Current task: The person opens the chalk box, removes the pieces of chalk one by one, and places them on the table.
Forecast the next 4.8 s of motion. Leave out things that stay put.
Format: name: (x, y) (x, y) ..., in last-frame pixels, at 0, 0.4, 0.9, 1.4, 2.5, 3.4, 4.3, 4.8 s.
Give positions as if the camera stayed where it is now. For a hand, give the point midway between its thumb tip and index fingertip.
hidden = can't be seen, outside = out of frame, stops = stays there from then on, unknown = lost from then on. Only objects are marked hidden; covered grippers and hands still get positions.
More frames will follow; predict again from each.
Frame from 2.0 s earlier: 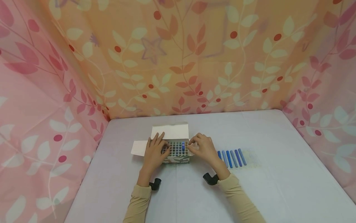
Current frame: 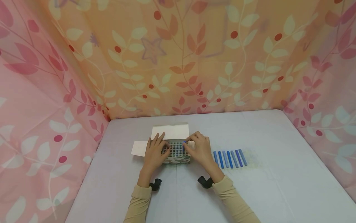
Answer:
blue chalk stick: (184, 146) (188, 142) (200, 142) (214, 139) (242, 150) (249, 157) stops
right hand: (184, 144) (189, 140) (203, 137) (217, 134) (243, 142) (248, 150) (246, 151) (247, 149)

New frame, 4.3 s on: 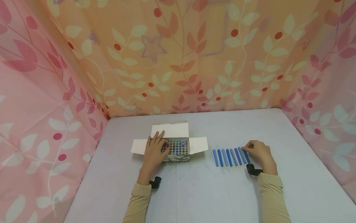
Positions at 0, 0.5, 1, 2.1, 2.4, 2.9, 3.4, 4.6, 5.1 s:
right hand: (245, 150) (246, 147) (236, 141) (199, 142) (194, 143) (188, 145) (183, 146) (182, 143) (183, 141)

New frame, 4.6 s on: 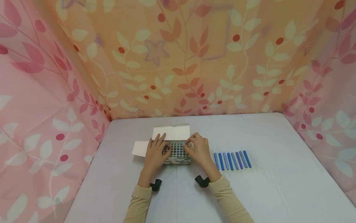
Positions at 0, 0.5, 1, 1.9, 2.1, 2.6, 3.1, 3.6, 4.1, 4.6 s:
purple chalk stick: (185, 147) (185, 146) (192, 142) (218, 140) (224, 140) (238, 144) (250, 150) (254, 157) stops
right hand: (184, 146) (185, 143) (193, 139) (221, 135) (227, 135) (241, 137) (253, 142) (254, 148) (253, 149) (250, 150)

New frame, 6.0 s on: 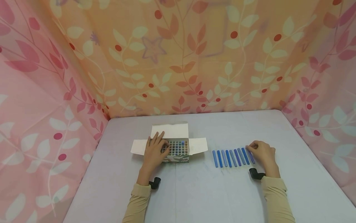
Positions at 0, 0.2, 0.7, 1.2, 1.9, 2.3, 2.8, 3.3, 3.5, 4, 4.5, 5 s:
blue chalk stick: (182, 143) (182, 143) (182, 143) (182, 143) (182, 143) (182, 143) (182, 143) (183, 143) (183, 143) (183, 142) (184, 140) (191, 142)
right hand: (249, 148) (250, 147) (243, 140) (223, 136) (199, 139) (189, 142) (184, 143) (183, 143) (183, 143) (182, 143) (185, 138) (191, 137)

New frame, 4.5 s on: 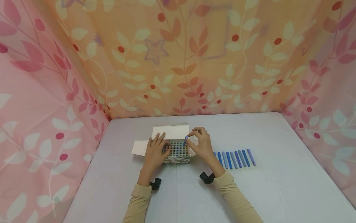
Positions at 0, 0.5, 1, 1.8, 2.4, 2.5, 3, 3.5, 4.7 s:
blue chalk stick: (185, 141) (192, 143) (203, 144) (225, 145) (239, 147) (241, 147) (250, 150) (255, 154) (257, 158)
right hand: (186, 139) (192, 138) (203, 138) (226, 139) (240, 142) (242, 142) (251, 144) (256, 147) (255, 152)

